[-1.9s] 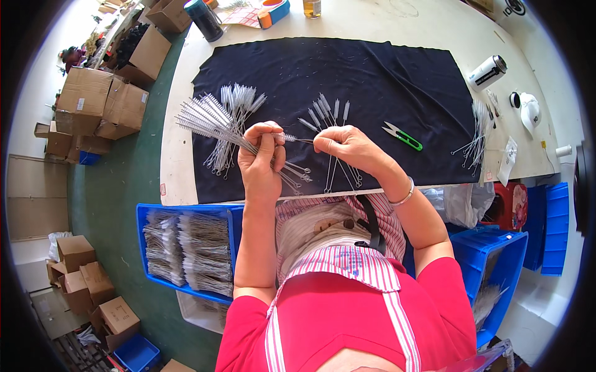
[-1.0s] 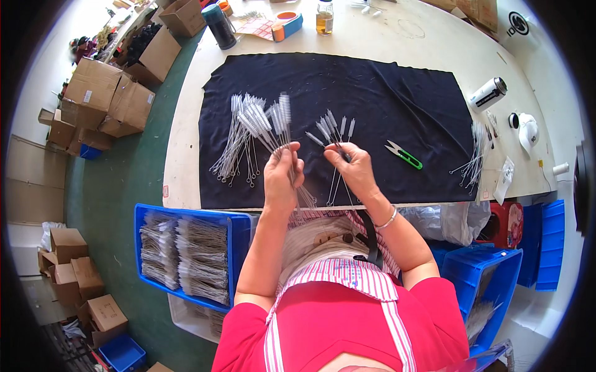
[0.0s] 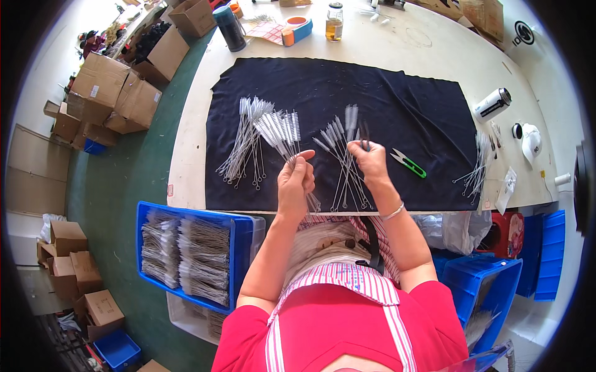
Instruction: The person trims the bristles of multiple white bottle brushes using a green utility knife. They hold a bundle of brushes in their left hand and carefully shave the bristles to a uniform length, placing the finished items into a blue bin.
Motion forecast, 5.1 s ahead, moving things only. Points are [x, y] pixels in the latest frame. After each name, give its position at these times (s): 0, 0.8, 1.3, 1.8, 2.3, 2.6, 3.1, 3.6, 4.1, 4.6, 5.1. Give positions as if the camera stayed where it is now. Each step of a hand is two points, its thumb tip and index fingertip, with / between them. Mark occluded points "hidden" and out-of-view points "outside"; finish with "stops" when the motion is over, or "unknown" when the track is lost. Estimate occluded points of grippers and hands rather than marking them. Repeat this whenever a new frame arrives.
blue thread snips: [365, 139] [335, 152] [344, 151] [354, 153] [354, 154] [353, 154] [342, 164] [343, 167] [346, 167] [340, 172] [349, 172]
bundle of white bottle brushes: [290, 155] [298, 159] [286, 171] [278, 168] [277, 170] [280, 169] [287, 171] [286, 170] [288, 170] [284, 173] [251, 150]
left hand: [301, 159]/[311, 155] [313, 164]/[314, 168] [301, 164]/[300, 167] [306, 164]/[303, 168] [306, 164]/[301, 167] [308, 163]/[304, 166] [318, 164]/[318, 161] [320, 166]/[321, 165] [322, 167]/[322, 166] [319, 169]/[312, 169] [274, 137]/[278, 133]
right hand: [350, 142]/[351, 143] [317, 157]/[313, 161] [324, 151]/[323, 155] [339, 156]/[341, 163] [337, 160]/[336, 163] [336, 161]/[337, 164] [326, 169]/[326, 175] [327, 171]/[326, 180] [331, 170]/[330, 176] [328, 177]/[328, 180] [336, 181]/[334, 183]

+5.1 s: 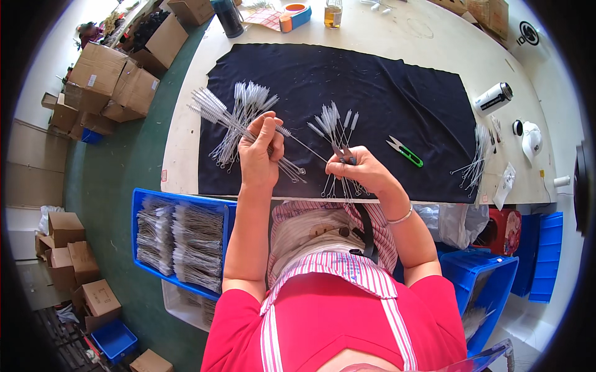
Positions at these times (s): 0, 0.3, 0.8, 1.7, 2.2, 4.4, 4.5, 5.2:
blue thread snips: [345, 156] [319, 143] [311, 144] [332, 152] [334, 138] [343, 137] [339, 139] [311, 138]
bundle of white bottle brushes: [244, 131] [245, 138] [246, 142] [255, 135] [293, 136] [263, 125] [263, 121] [251, 118]
left hand: [268, 118]/[272, 115] [270, 119]/[270, 122] [272, 126]/[273, 122] [282, 126]/[284, 116] [302, 140]/[308, 137] [278, 120]/[278, 118] [281, 117]/[281, 114] [280, 114]/[280, 108]
right hand: [330, 165]/[329, 167] [319, 151]/[325, 137] [316, 147]/[319, 147] [324, 154]/[325, 155] [316, 142]/[315, 139] [321, 144]/[322, 148] [320, 147]/[321, 151] [315, 143]/[315, 142]

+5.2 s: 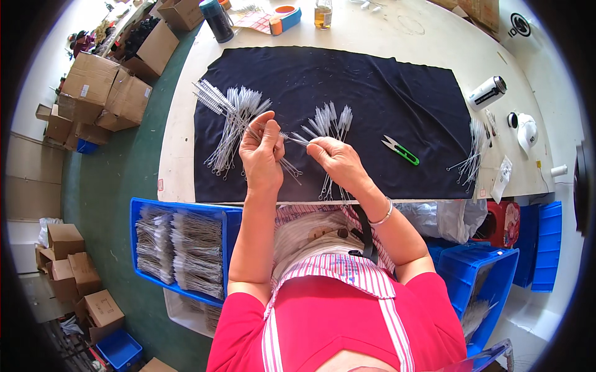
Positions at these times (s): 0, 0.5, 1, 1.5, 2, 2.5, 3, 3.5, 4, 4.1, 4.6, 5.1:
blue thread snips: [305, 142] [305, 142] [338, 153] [341, 138] [356, 137] [333, 156] [341, 156] [389, 180] [337, 117] [358, 117] [379, 133] [366, 135]
bundle of white bottle brushes: [244, 126] [246, 125] [262, 128] [320, 189] [290, 152] [288, 159] [305, 167] [329, 158] [338, 152] [344, 155] [342, 199] [323, 160]
left hand: [273, 120]/[272, 113] [272, 124]/[265, 104] [279, 129]/[279, 116] [331, 210]/[337, 199] [305, 174]/[309, 154] [300, 172]/[305, 161] [316, 170]/[319, 163] [335, 150]/[341, 152] [342, 131]/[350, 126] [344, 140]/[352, 138] [351, 223]/[355, 212] [322, 177]/[335, 173]
right hand: [310, 147]/[309, 146] [312, 147]/[312, 159] [329, 151]/[332, 149] [328, 140]/[312, 137] [341, 134]/[344, 135] [336, 162]/[347, 159] [335, 159]/[341, 158] [371, 167]/[373, 153] [328, 118]/[337, 112] [337, 111]/[340, 112] [365, 130]/[343, 130] [345, 140]/[340, 139]

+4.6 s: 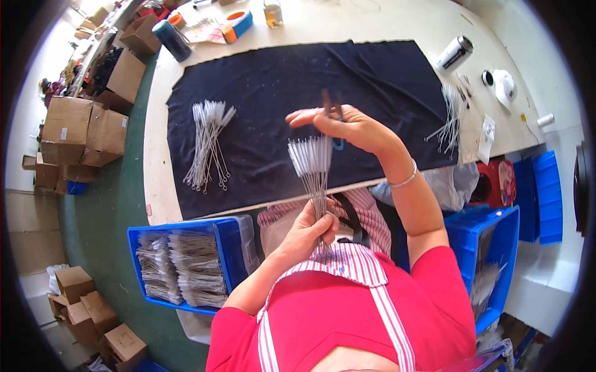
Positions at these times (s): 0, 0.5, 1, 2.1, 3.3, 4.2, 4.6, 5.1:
blue thread snips: [334, 119] [325, 123] [322, 128] [318, 131] [323, 142] [309, 153] [378, 149] hidden
bundle of white bottle brushes: [317, 191] [289, 157] [281, 144] [234, 130] [232, 129] [283, 149] [205, 131] [198, 140]
left hand: [330, 213]/[333, 202] [292, 173]/[305, 167] [287, 158]/[297, 154] [266, 118]/[269, 120] [272, 129]/[269, 121] [297, 163]/[297, 159] [211, 144]/[190, 143] [202, 150]/[180, 154]
right hand: [318, 119]/[299, 124] [304, 133]/[301, 132] [296, 139]/[296, 140] [321, 135]/[322, 133] [315, 147]/[316, 148] [296, 152]/[295, 154] [371, 138]/[366, 140] [442, 114]/[472, 125]

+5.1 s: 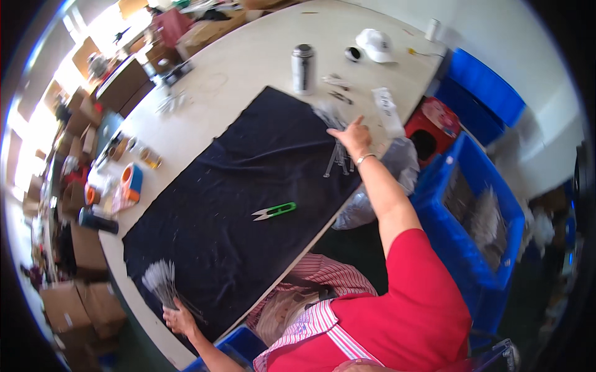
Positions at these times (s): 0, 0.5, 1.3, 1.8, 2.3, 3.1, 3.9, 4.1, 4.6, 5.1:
blue thread snips: hidden hidden hidden hidden hidden [214, 228] [281, 197] [295, 190] stops
loose bunch of white bottle brushes: [339, 139] [347, 132] [362, 125] [366, 105] [350, 127] [223, 270] [192, 277] [195, 283] [191, 297] [233, 282]
left hand: [175, 299]/[163, 309] [174, 302]/[162, 310] [172, 301]/[160, 311] [173, 301]/[161, 310] [174, 302]/[160, 311] [265, 263]/[262, 254] [200, 242]/[187, 241] [203, 252]/[190, 245] [204, 272]/[207, 286] [292, 314]/[285, 309]
right hand: [330, 132]/[363, 115] [347, 124]/[350, 123] [361, 116]/[363, 118] [361, 103]/[363, 104] [348, 118]/[350, 117] [228, 243]/[226, 247] [228, 195]/[227, 165] [172, 281]/[147, 254] [189, 242]/[192, 234] [229, 287]/[224, 283]

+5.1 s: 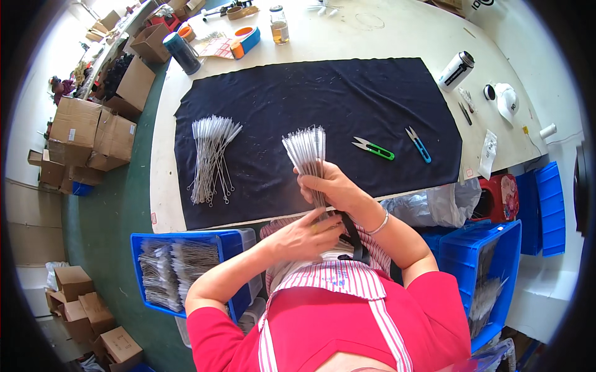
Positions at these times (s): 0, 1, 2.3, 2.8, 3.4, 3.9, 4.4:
loose bunch of white bottle brushes: [314, 177] [312, 215] [321, 182] [309, 171] [298, 169] [301, 182] [315, 205]
single white bottle brush: hidden hidden [419, 129] [440, 121] stops
left hand: [327, 247]/[329, 237] [302, 229]/[324, 215] [320, 195]/[328, 193] [311, 185]/[317, 187] [297, 174]/[306, 178] [300, 190]/[307, 190] [316, 214]/[329, 214]
right hand: [302, 179]/[295, 173] [309, 173]/[283, 182] [423, 114]/[421, 122] [388, 107]/[383, 106] [304, 166]/[303, 165] [305, 179]/[299, 171] [299, 202]/[295, 193]

